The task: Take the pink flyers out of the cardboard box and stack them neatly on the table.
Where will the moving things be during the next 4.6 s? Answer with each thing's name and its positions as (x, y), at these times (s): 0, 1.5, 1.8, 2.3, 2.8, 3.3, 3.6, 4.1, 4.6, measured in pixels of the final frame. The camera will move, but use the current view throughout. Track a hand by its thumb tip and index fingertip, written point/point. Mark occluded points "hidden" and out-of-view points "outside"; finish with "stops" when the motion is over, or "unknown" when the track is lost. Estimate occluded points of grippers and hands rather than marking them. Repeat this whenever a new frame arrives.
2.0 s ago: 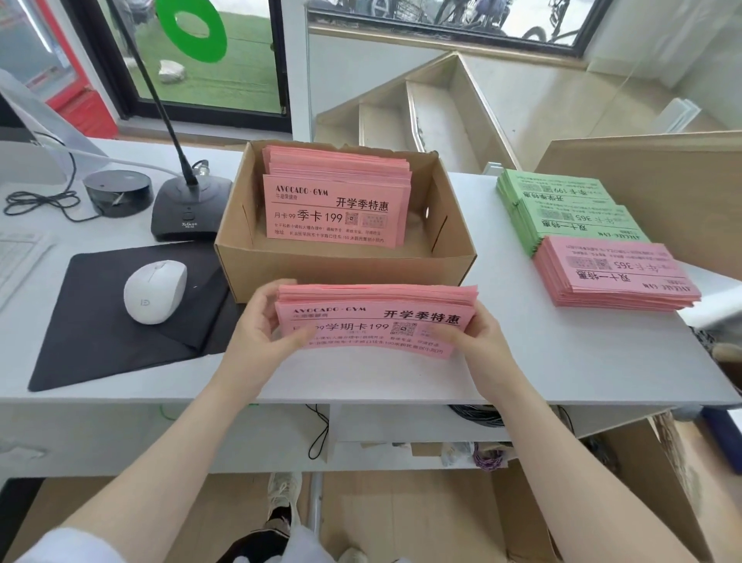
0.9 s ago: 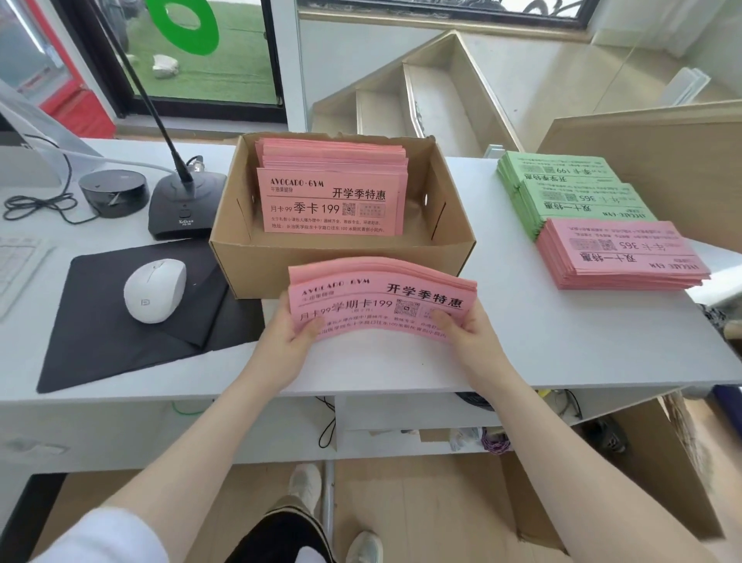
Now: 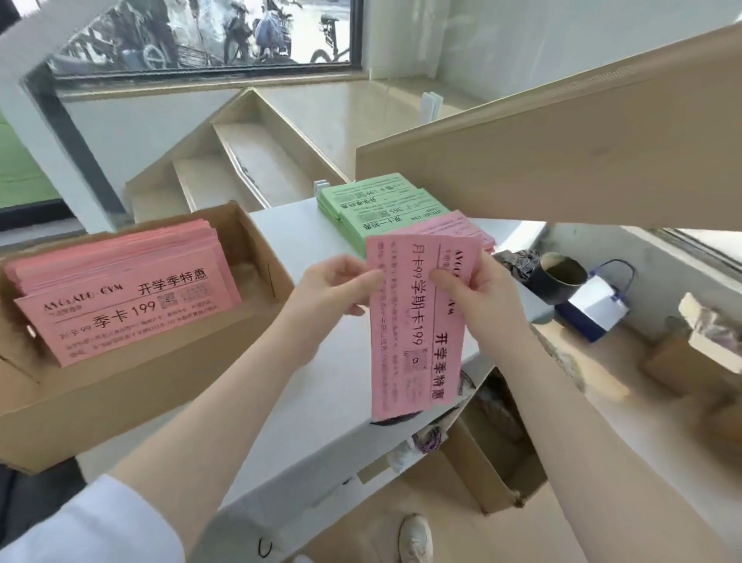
bundle of pink semester-card flyers: (417, 325) (467, 299) stops
bundle of pink season-card flyers: (133, 304) (133, 304) (133, 304) (133, 304) (133, 304) (140, 308) (146, 314) (143, 306) (144, 283)
left hand: (387, 282)/(379, 285) (426, 267)/(387, 243) (419, 268)/(383, 247) (410, 267)/(368, 244) (219, 265)/(228, 241) (30, 297)/(49, 274) (62, 300)/(69, 276) (57, 286)/(58, 275) (47, 290)/(36, 281)
right hand: (433, 267)/(430, 253) (474, 255)/(473, 235) (471, 255)/(470, 234) (461, 240)/(463, 222) (237, 253)/(226, 255) (130, 275)/(111, 252) (131, 293)/(124, 275) (143, 265)/(136, 277) (131, 259)/(134, 254)

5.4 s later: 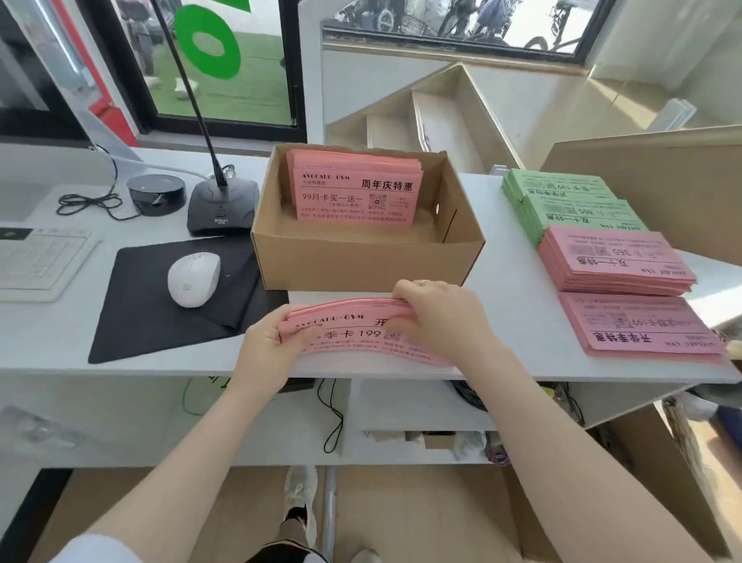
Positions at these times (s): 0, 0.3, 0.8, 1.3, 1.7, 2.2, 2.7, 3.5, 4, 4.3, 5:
bundle of pink season-card flyers: (365, 329) (373, 329) (385, 303) (382, 312) (387, 303) (433, 300) (473, 271) (630, 324) (619, 332) (620, 330) (639, 323)
left hand: (319, 328)/(324, 309) (313, 327)/(319, 310) (328, 303)/(320, 285) (329, 282)/(322, 282) (324, 297)/(324, 281) (418, 276)/(429, 249) (465, 237)/(459, 210) (592, 290)/(586, 282) (585, 295)/(547, 273) (592, 305)/(598, 284) (501, 261)/(531, 257)
right hand: (384, 311)/(396, 295) (469, 331)/(478, 286) (428, 314)/(440, 291) (436, 287)/(448, 279) (453, 306)/(450, 290) (465, 295)/(473, 240) (523, 223)/(528, 212) (710, 319)/(726, 309) (700, 330)/(699, 320) (718, 331)/(706, 320) (553, 263)/(543, 255)

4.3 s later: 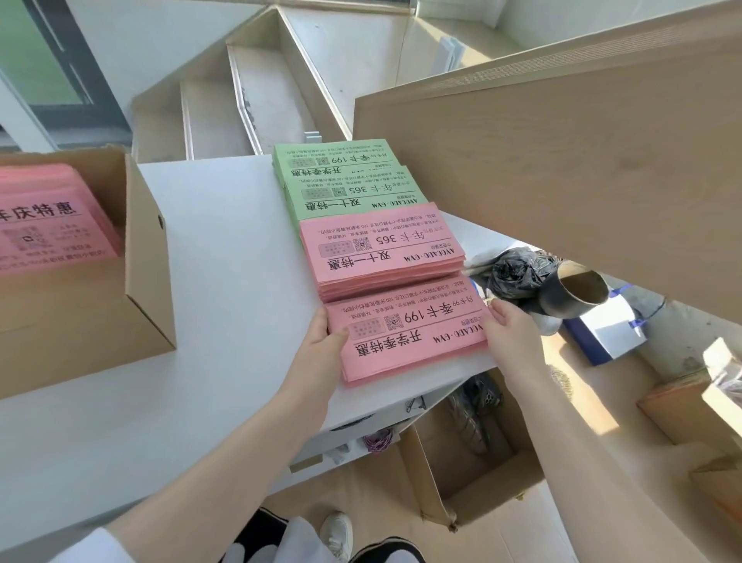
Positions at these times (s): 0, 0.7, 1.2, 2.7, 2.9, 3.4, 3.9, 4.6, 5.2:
bundle of pink season-card flyers: (407, 329) (424, 316) stops
bundle of pink anniversary flyers: (44, 229) (44, 229) (25, 236) outside outside (25, 455) (20, 464) (30, 444) outside
left hand: (342, 327)/(350, 295) (154, 325)/(184, 315) outside outside outside outside outside outside outside
right hand: (486, 313)/(480, 299) (252, 299)/(240, 290) outside outside outside outside (50, 486)/(43, 440) (95, 445)/(84, 406) (87, 449)/(120, 327)

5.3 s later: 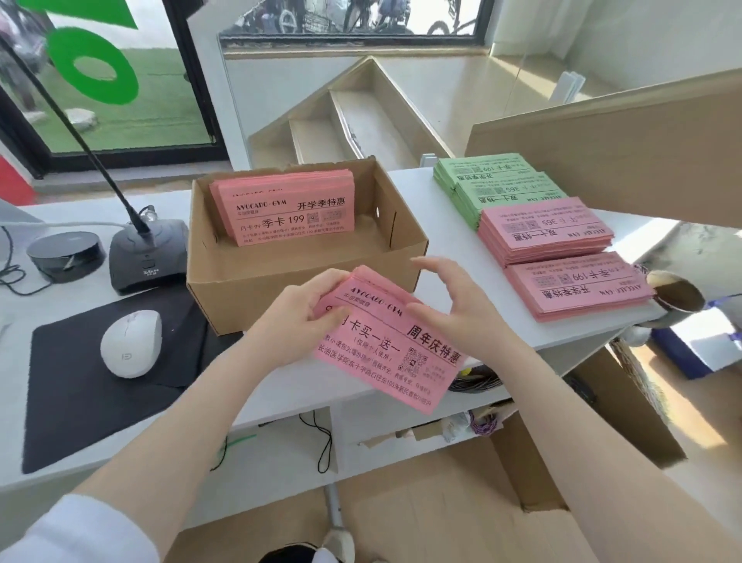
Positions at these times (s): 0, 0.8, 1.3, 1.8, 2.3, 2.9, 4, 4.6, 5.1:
bundle of pink anniversary flyers: (388, 340) (509, 301) (577, 282) (559, 294) (559, 288) (581, 278) stops
bundle of pink season-card flyers: (290, 211) (290, 211) (290, 211) (290, 211) (290, 211) (290, 211) (297, 235) (304, 220) (354, 254)
left hand: (346, 307)/(367, 287) (465, 303)/(467, 294) (543, 267)/(545, 261) (526, 272)/(524, 261) (532, 268)/(530, 259) (432, 221)/(448, 222) (247, 207)/(248, 170) (235, 194)/(238, 175) (276, 252)/(276, 218)
right hand: (405, 304)/(407, 254) (576, 276)/(575, 269) (649, 269)/(650, 264) (635, 267)/(624, 256) (620, 274)/(613, 265) (459, 221)/(446, 214) (297, 198)/(291, 203) (286, 193)/(291, 185) (415, 233)/(421, 198)

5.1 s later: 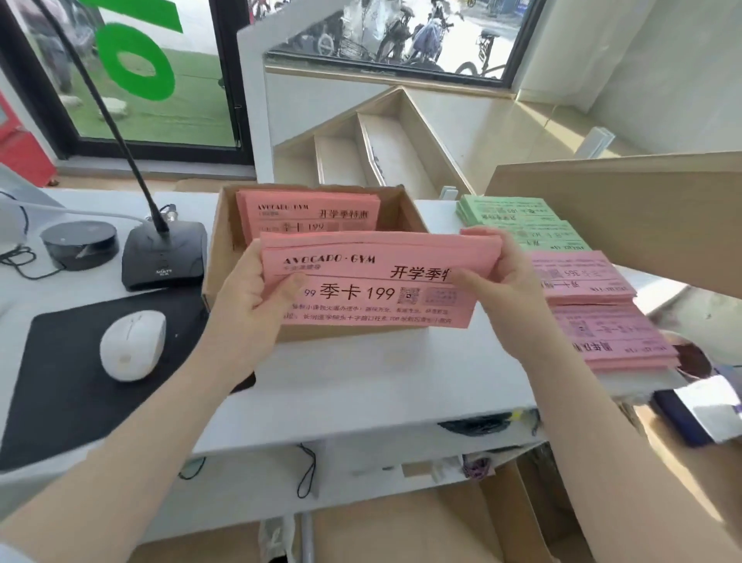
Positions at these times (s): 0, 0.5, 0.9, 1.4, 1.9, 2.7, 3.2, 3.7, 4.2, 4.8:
bundle of pink season-card flyers: (373, 281) (360, 371) (367, 361) (413, 353) (452, 411) (581, 342) (559, 343) (569, 337) (595, 329) (595, 329)
bundle of pink season-card flyers: (313, 216) (313, 216) (313, 216) (313, 216) (313, 216) (313, 216) (313, 216) (313, 216) (313, 216) (298, 239)
left hand: (301, 274)/(308, 240) (301, 399)/(309, 372) (302, 390)/(311, 365) (359, 319)/(388, 313) (452, 344)/(468, 341) (559, 307)/(553, 303) (540, 314)/(517, 302) (562, 324)/(556, 301) (481, 276)/(500, 272) (260, 197)/(269, 182)
right hand: (446, 273)/(459, 238) (419, 388)/(417, 365) (418, 382)/(416, 358) (453, 334)/(482, 292) (487, 339)/(476, 334) (675, 331)/(671, 328) (658, 324)/(645, 314) (648, 327)/(648, 313) (507, 267)/(492, 261) (294, 214)/(287, 201)

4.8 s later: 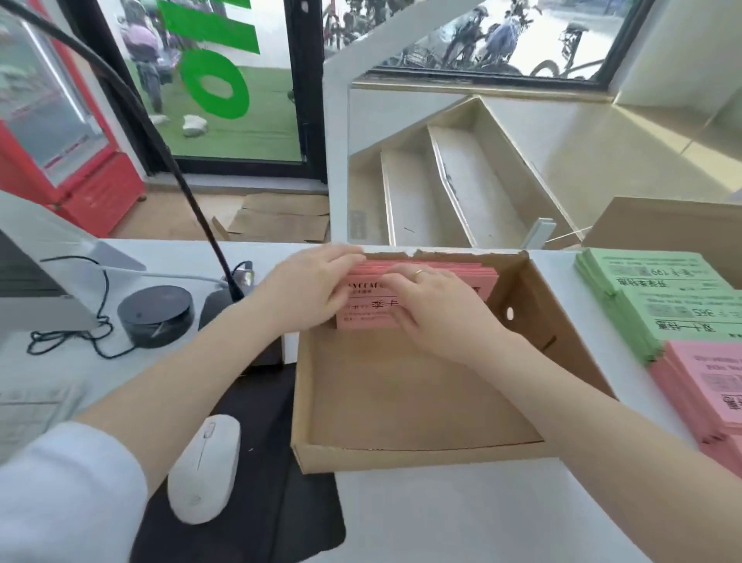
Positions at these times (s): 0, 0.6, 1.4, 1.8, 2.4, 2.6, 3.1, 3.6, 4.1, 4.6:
bundle of pink season-card flyers: (380, 300) (400, 313) (438, 319) (448, 478) (434, 464) (434, 465) (451, 465) (555, 498) (704, 464) (732, 438)
left hand: (355, 283)/(363, 258) (364, 307)/(361, 248) (421, 393)/(453, 395) outside (364, 556)/(383, 550) (355, 536)/outside (379, 555)/(395, 542) outside outside outside
right hand: (395, 304)/(385, 284) (427, 313)/(398, 279) (525, 386)/(542, 357) outside (577, 539)/(569, 533) (579, 514)/(565, 516) outside/(573, 554) outside outside outside

